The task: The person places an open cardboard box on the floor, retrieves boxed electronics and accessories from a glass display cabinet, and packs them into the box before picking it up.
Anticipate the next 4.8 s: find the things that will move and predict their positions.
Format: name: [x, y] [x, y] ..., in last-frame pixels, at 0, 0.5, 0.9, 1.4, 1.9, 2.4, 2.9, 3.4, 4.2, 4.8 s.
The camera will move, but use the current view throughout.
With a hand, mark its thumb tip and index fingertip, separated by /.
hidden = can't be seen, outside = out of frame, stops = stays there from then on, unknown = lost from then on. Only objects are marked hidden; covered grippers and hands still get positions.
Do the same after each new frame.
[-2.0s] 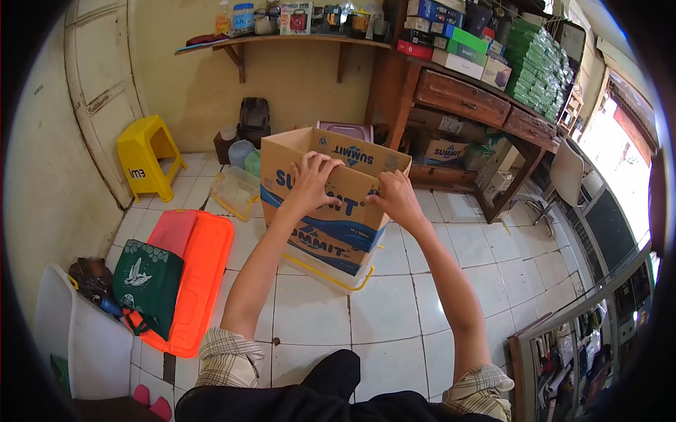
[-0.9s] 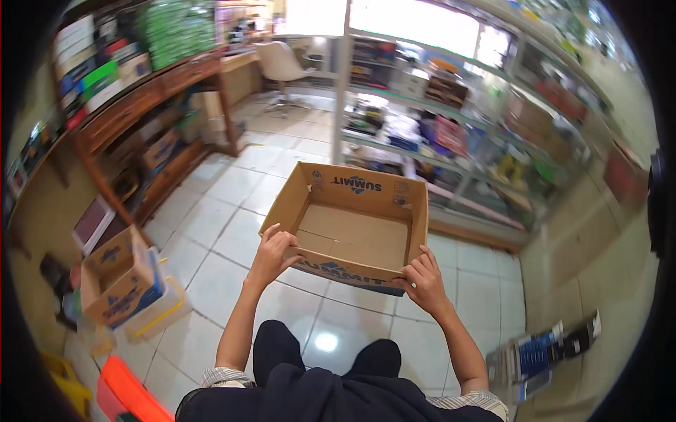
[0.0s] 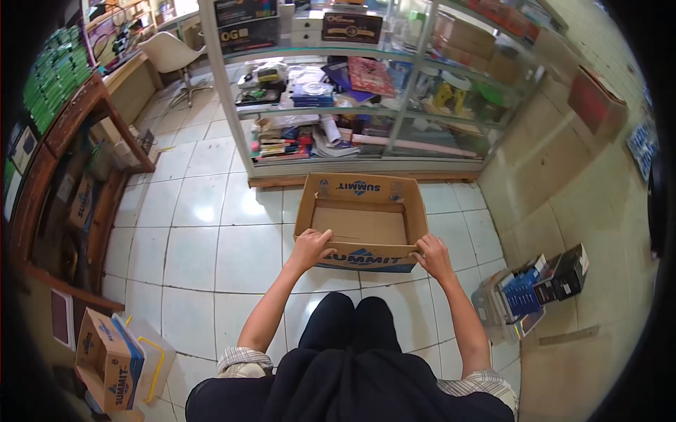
open Summit cardboard box: [360, 224] [331, 213] stops
dark OG Plus box: [352, 28] [352, 28] [352, 28] [352, 28] [352, 28] [351, 22] [341, 26] [339, 30] [322, 172] [313, 194]
left hand: [335, 249]/[329, 238] [317, 236]/[312, 226] [316, 228]/[312, 221] [309, 183]/[307, 183] [336, 33]/[329, 20] [343, 23]/[326, 8] [328, 21]/[314, 13] [324, 24]/[308, 24] [301, 173]/[298, 165] [304, 201]/[308, 192]
right hand: [414, 254]/[420, 248] [378, 228]/[381, 222] [378, 221]/[377, 219] [375, 177]/[371, 171] [352, 35]/[365, 17] [362, 23]/[382, 14] [348, 35]/[362, 17] [356, 47]/[375, 36] [339, 182]/[347, 176] [326, 195]/[327, 188]

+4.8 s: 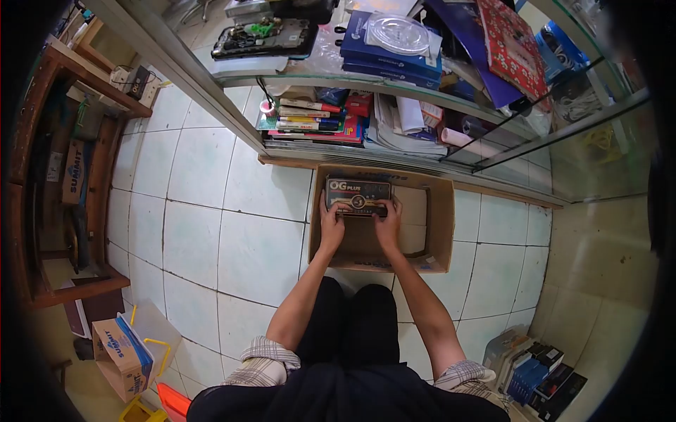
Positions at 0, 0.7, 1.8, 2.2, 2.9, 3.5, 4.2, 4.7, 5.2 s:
dark OG Plus box: [357, 197] [356, 193] [346, 208] stops
Meetoo box with white triangular label: hidden hidden hidden hidden hidden hidden [354, 267] [345, 243] [336, 244]
left hand: [339, 217]/[348, 207] [347, 230]/[340, 208] unknown
right hand: [376, 213]/[379, 203] [366, 231]/[375, 206] unknown

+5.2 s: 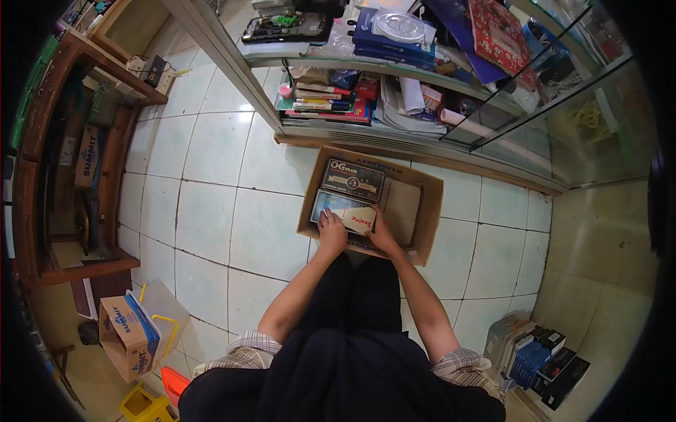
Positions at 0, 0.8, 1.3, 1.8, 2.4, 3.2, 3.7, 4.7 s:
black OG box with white triangular label: outside outside outside outside outside [424, 211] [404, 200] [398, 195]

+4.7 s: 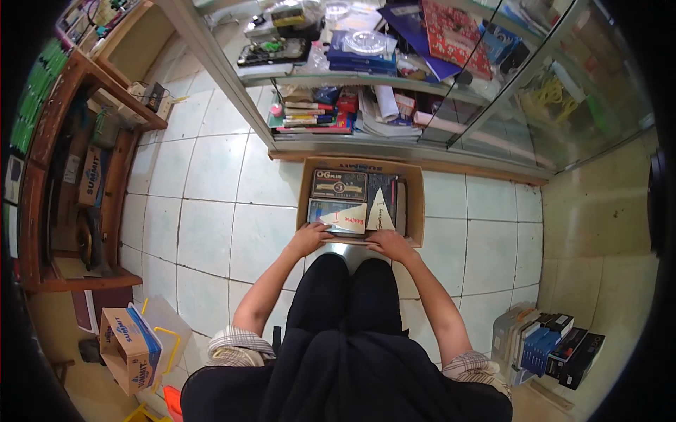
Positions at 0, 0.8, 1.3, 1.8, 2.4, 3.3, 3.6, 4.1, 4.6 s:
white and blue earbuds box: outside outside outside [418, 138] [410, 186] [405, 183] [407, 194] stops
left hand: [323, 245]/[333, 234] outside outside [406, 185]/[393, 135] [411, 207]/[408, 194] [391, 207]/[400, 189] [383, 190]/[393, 164] outside outside
right hand: [367, 251]/[367, 239] outside outside [419, 195]/[450, 158] [408, 214]/[424, 196] [405, 212]/[406, 194] [413, 194]/[414, 178] outside outside

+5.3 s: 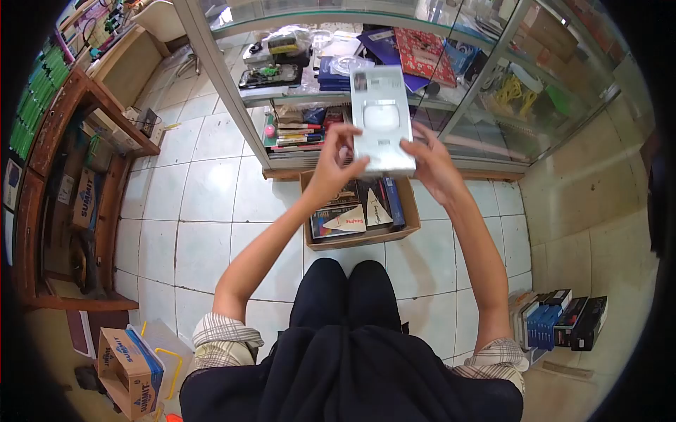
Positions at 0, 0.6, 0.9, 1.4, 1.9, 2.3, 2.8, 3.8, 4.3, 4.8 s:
white and blue earbuds box: [381, 119] [387, 198] [390, 191] [392, 197] stops
flat grey-white product box: outside outside outside outside outside outside outside [331, 159] [326, 189] [327, 188]
left hand: [369, 160]/[360, 131] [383, 216]/[372, 193] [387, 216]/[377, 192] [377, 199]/[367, 169] [370, 54]/[354, 17] outside outside [306, 164]/[299, 148] [316, 204]/[310, 195] [324, 220]/[317, 195]
right hand: [407, 138]/[412, 124] [398, 214]/[405, 198] [392, 214]/[396, 195] [390, 199]/[393, 181] [397, 45]/[404, 13] outside outside [372, 146]/[361, 147] [342, 198]/[345, 193] [339, 203]/[337, 189]

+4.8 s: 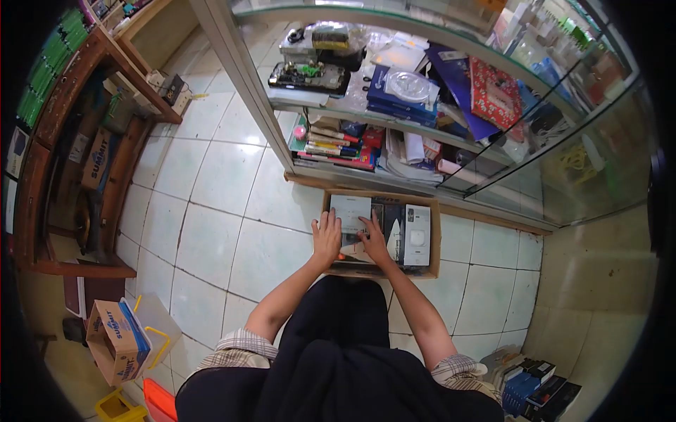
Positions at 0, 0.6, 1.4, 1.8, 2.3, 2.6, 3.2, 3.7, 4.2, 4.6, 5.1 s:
orange and white earphone box: outside outside outside outside [367, 239] [373, 243] [384, 222] stops
left hand: [340, 247]/[339, 221] [496, 32]/outside outside outside [346, 230]/[338, 213] [356, 252]/[356, 237] [374, 245]/[383, 225] [368, 241]/[377, 220] [388, 219]/[396, 197] [504, 21]/outside outside
right hand: [360, 233]/[362, 218] [518, 27]/[528, 8] outside [580, 46]/[558, 28] [388, 249]/[407, 222] [385, 242]/[395, 229] [395, 228]/[406, 215] [389, 239]/[387, 222] [407, 213]/[410, 194] [520, 33]/[529, 5] outside

